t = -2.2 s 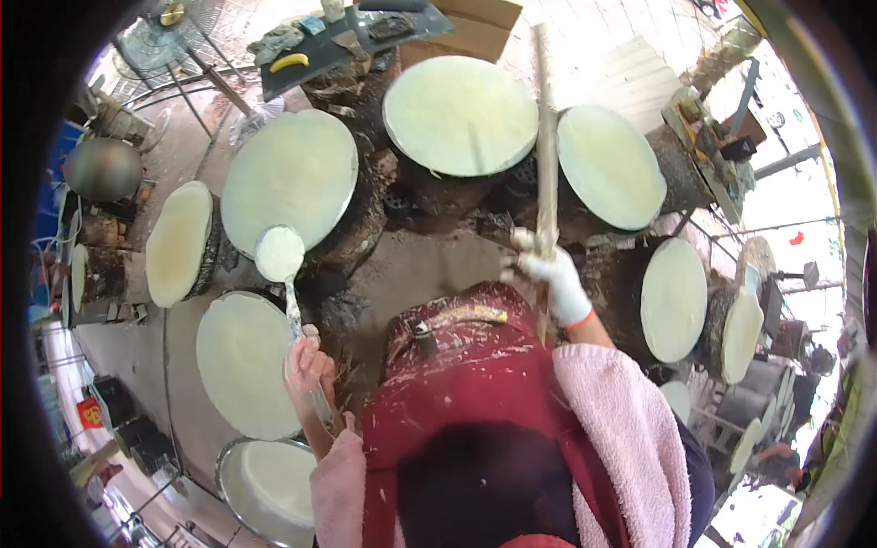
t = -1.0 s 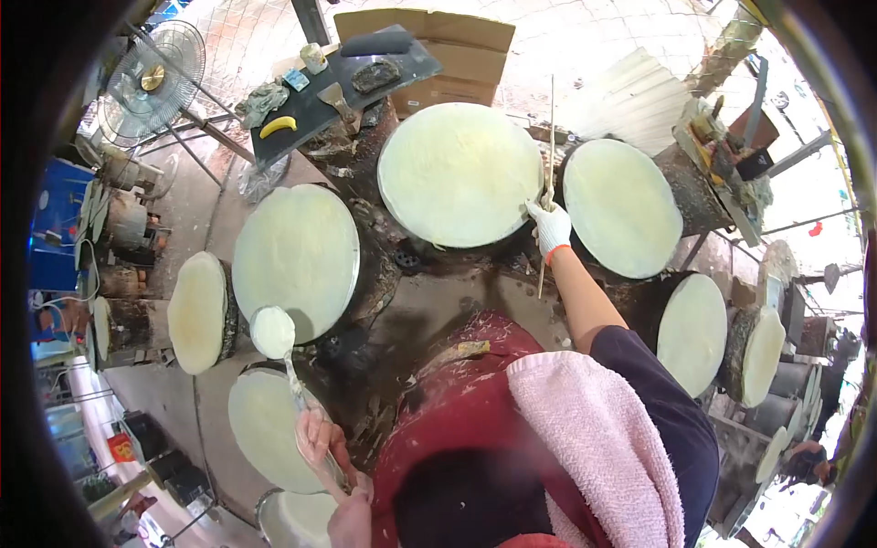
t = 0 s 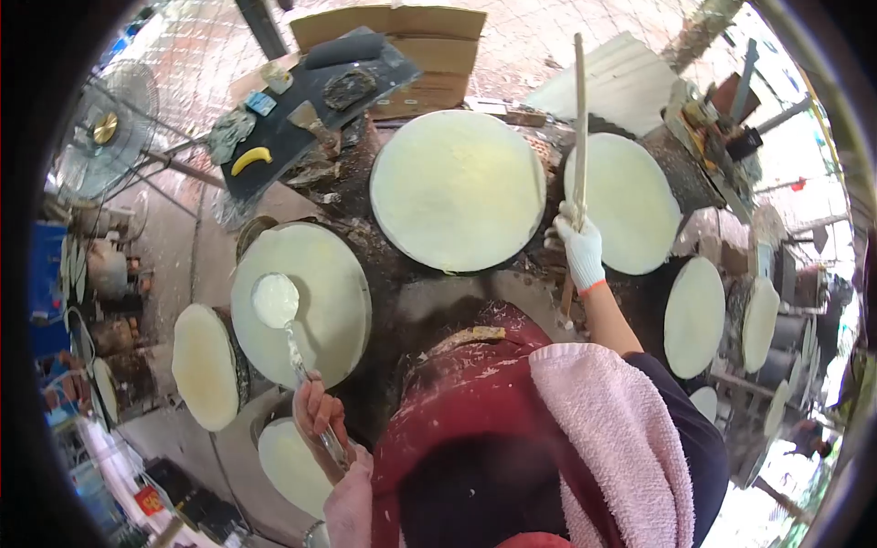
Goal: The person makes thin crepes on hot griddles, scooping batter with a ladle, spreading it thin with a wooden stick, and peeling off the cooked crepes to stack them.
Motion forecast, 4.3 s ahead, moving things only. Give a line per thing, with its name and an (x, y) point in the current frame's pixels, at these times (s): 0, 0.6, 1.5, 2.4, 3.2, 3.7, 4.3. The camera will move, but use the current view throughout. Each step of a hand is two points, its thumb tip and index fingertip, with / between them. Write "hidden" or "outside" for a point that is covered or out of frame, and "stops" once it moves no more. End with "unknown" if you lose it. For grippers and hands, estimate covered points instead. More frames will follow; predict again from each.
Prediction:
metal ladle: (295, 351) (340, 281) (468, 316) (434, 411) outside outside outside
long flat wooden stick: (580, 178) (606, 296) (669, 183) (670, 158) (168, 406) (128, 466) (221, 436)
thin round crepe: (623, 203) (623, 203) (623, 203) (619, 198) (342, 349) (160, 376) (200, 375)
left hand: (300, 385)/(313, 374) (333, 319)/(332, 335) (459, 361)/(489, 339) (445, 440)/(456, 433) outside outside outside
right hand: (558, 223)/(560, 209) (608, 352)/(612, 336) (674, 209)/(682, 199) (669, 197)/(672, 190) (284, 423)/(255, 399) (133, 439)/(126, 433) (216, 417)/(212, 419)

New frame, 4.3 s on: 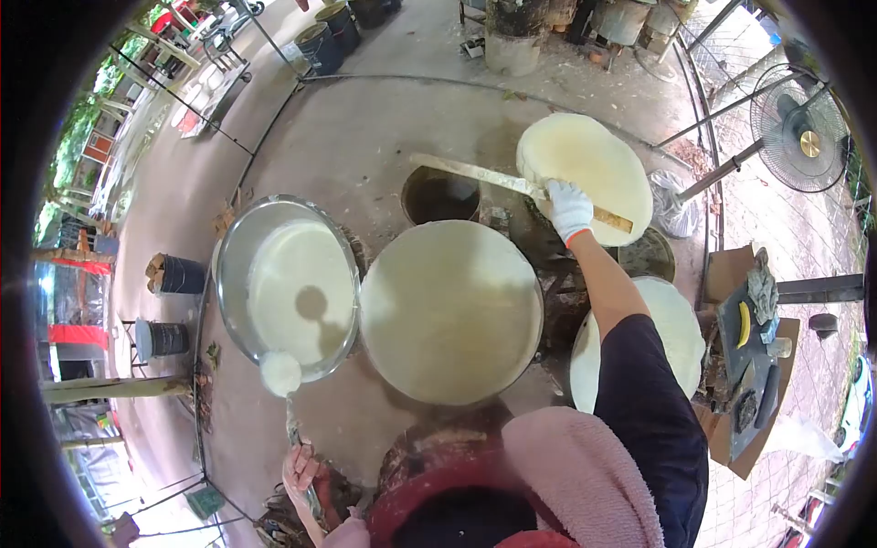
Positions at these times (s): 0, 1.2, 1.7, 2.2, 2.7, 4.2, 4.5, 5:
metal ladle: (290, 419) (301, 362) (242, 431) (189, 376) outside outside outside outside
long flat wooden stick: (521, 186) (350, 412) (310, 462) (419, 499) outside outside outside outside
left hand: (289, 452)/(290, 462) (299, 370)/(299, 381) (237, 426)/(239, 437) (199, 385)/(206, 398) outside outside outside outside
right hand: (553, 197)/(551, 188) (356, 469)/(373, 460) (330, 512)/(336, 499) (393, 528)/(414, 521) outside outside outside outside

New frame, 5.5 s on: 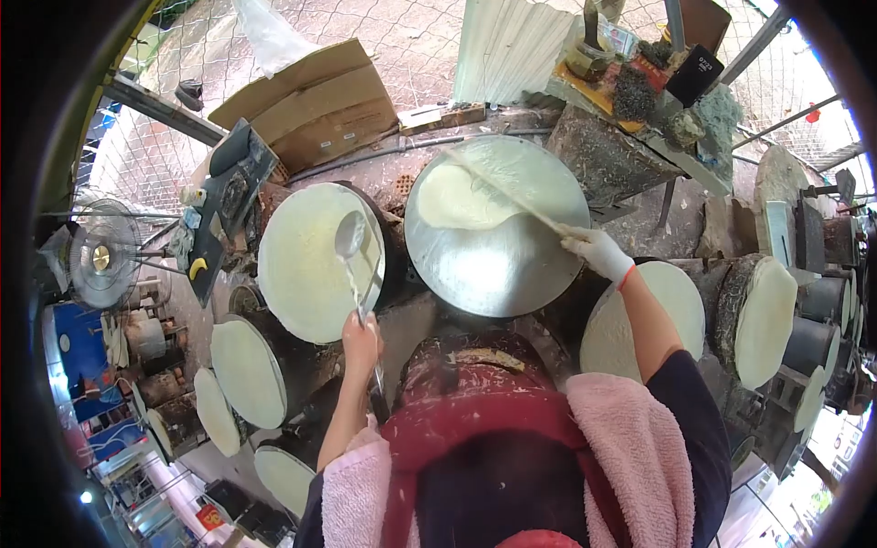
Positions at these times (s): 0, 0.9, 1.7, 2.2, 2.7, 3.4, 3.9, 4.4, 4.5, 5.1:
metal ladle: (356, 290) (432, 322) (300, 352) (345, 375) (369, 363) (417, 336) (505, 240) (470, 298) (458, 292) (267, 363)
long flat wooden stick: (523, 207) (539, 299) (446, 310) (513, 317) (556, 287) (555, 302) (549, 334) (491, 297) (522, 315) (460, 308)
left hand: (371, 312)/(371, 320) (413, 361)/(408, 355) (314, 374)/(318, 379) (363, 396)/(367, 400) (384, 387)/(387, 391) (428, 362)/(427, 367) (507, 254)/(503, 259) (478, 305)/(476, 308) (445, 299)/(449, 301) (271, 378)/(282, 392)
right hand: (566, 246)/(562, 233) (546, 344)/(541, 345) (461, 341)/(470, 345) (532, 357)/(541, 358) (563, 317)/(582, 302) (555, 350)/(555, 334) (537, 368)/(540, 355) (495, 356)/(491, 343) (527, 355)/(525, 341) (475, 365)/(481, 341)

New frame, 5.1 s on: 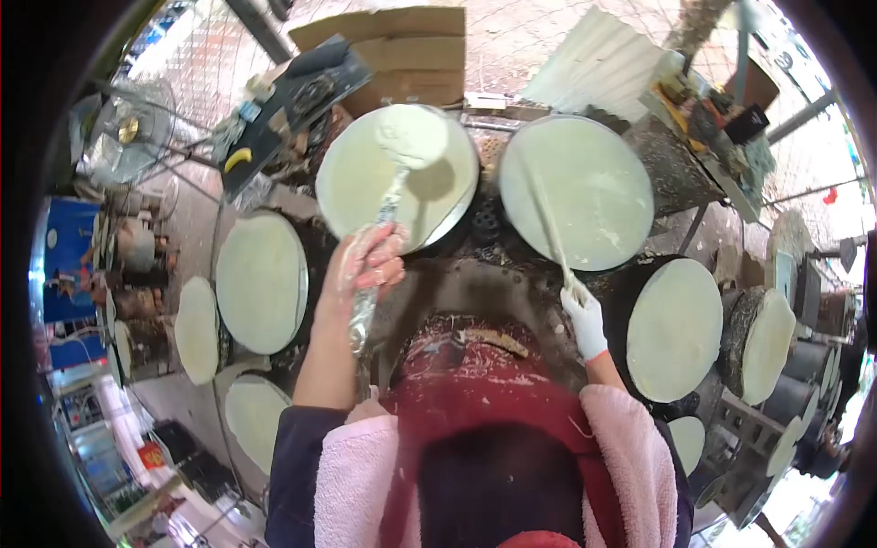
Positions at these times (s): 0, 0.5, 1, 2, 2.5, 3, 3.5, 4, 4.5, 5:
metal ladle: (391, 199) (218, 360) (274, 491) (286, 539) (284, 543) outside outside outside outside (297, 547)
long flat wooden stick: (555, 240) (411, 259) (239, 146) (221, 370) (217, 246) (178, 349) (157, 478) (213, 406) (207, 429) (127, 423)
thin round crepe: (393, 179) (393, 180) (322, 132) (255, 286) (291, 268) (244, 301) (236, 437) (287, 417) (277, 421) (166, 363)
left hand: (381, 222)/(393, 240) (227, 390)/(236, 377) (285, 511)/(285, 512) outside/(285, 541) outside outside outside outside outside outside
right hand: (559, 297)/(563, 279) (442, 225)/(412, 225) (275, 113)/(264, 115) (234, 354)/(229, 348) (237, 239)/(234, 233) (183, 336)/(174, 327) (178, 488)/(173, 474) (229, 405)/(224, 392) (224, 422)/(221, 415) (136, 419)/(134, 415)

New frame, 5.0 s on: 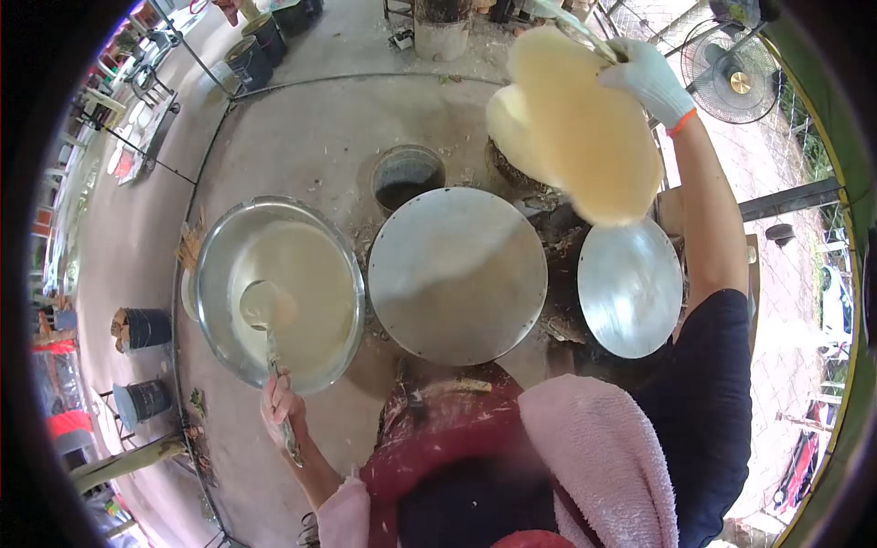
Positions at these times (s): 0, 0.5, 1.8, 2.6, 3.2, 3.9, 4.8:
metal ladle: (273, 353) (288, 354) (316, 399) (151, 392) (493, 456) (703, 442) (712, 360)
long flat wooden stick: (586, 34) (495, 150) (370, 428) (414, 416) (572, 469) (686, 460) (701, 432)
thin round crepe: (586, 126) (548, 134) stops
left hand: (266, 380)/(275, 372) (281, 386)/(284, 392) (315, 405)/(318, 418) (144, 390)/(153, 393) (469, 460)/(469, 471) (703, 445)/(697, 447) (697, 377)/(695, 379)
right hand: (601, 76)/(597, 66) (527, 153)/(524, 147) (394, 474)/(400, 462) (416, 480)/(429, 460) (536, 510)/(549, 501) (663, 477)/(666, 476) (686, 453)/(683, 449)

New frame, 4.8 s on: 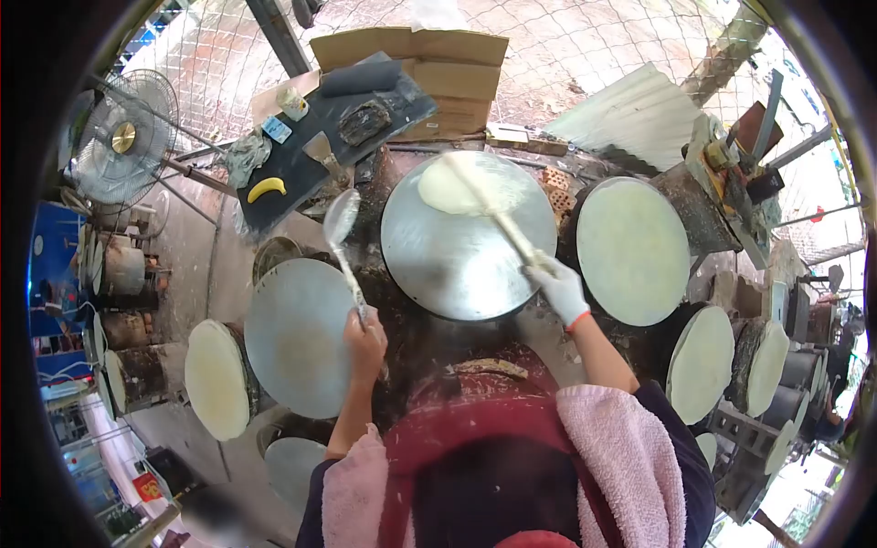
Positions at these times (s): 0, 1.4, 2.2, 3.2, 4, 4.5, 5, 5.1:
metal ladle: (351, 278) (383, 320) (454, 333) (358, 398) (424, 373) (439, 370) (466, 251) (478, 223)
long flat wooden stick: (506, 225) (497, 211) (534, 253) (458, 302) (519, 288) (511, 233) (565, 266) (554, 275)
left hand: (372, 311)/(376, 314) (403, 334)/(405, 343) (456, 371)/(447, 371) (384, 419)/(388, 424) (447, 389)/(450, 398) (463, 386)/(465, 394) (477, 267)/(475, 276) (486, 237)/(484, 244)
right hand: (529, 268)/(528, 259) (540, 218)/(529, 218) (570, 276)/(557, 270) (485, 345)/(494, 344) (560, 315)/(563, 297) (548, 274)/(552, 253) (579, 295)/(572, 291) (575, 307)/(568, 299)

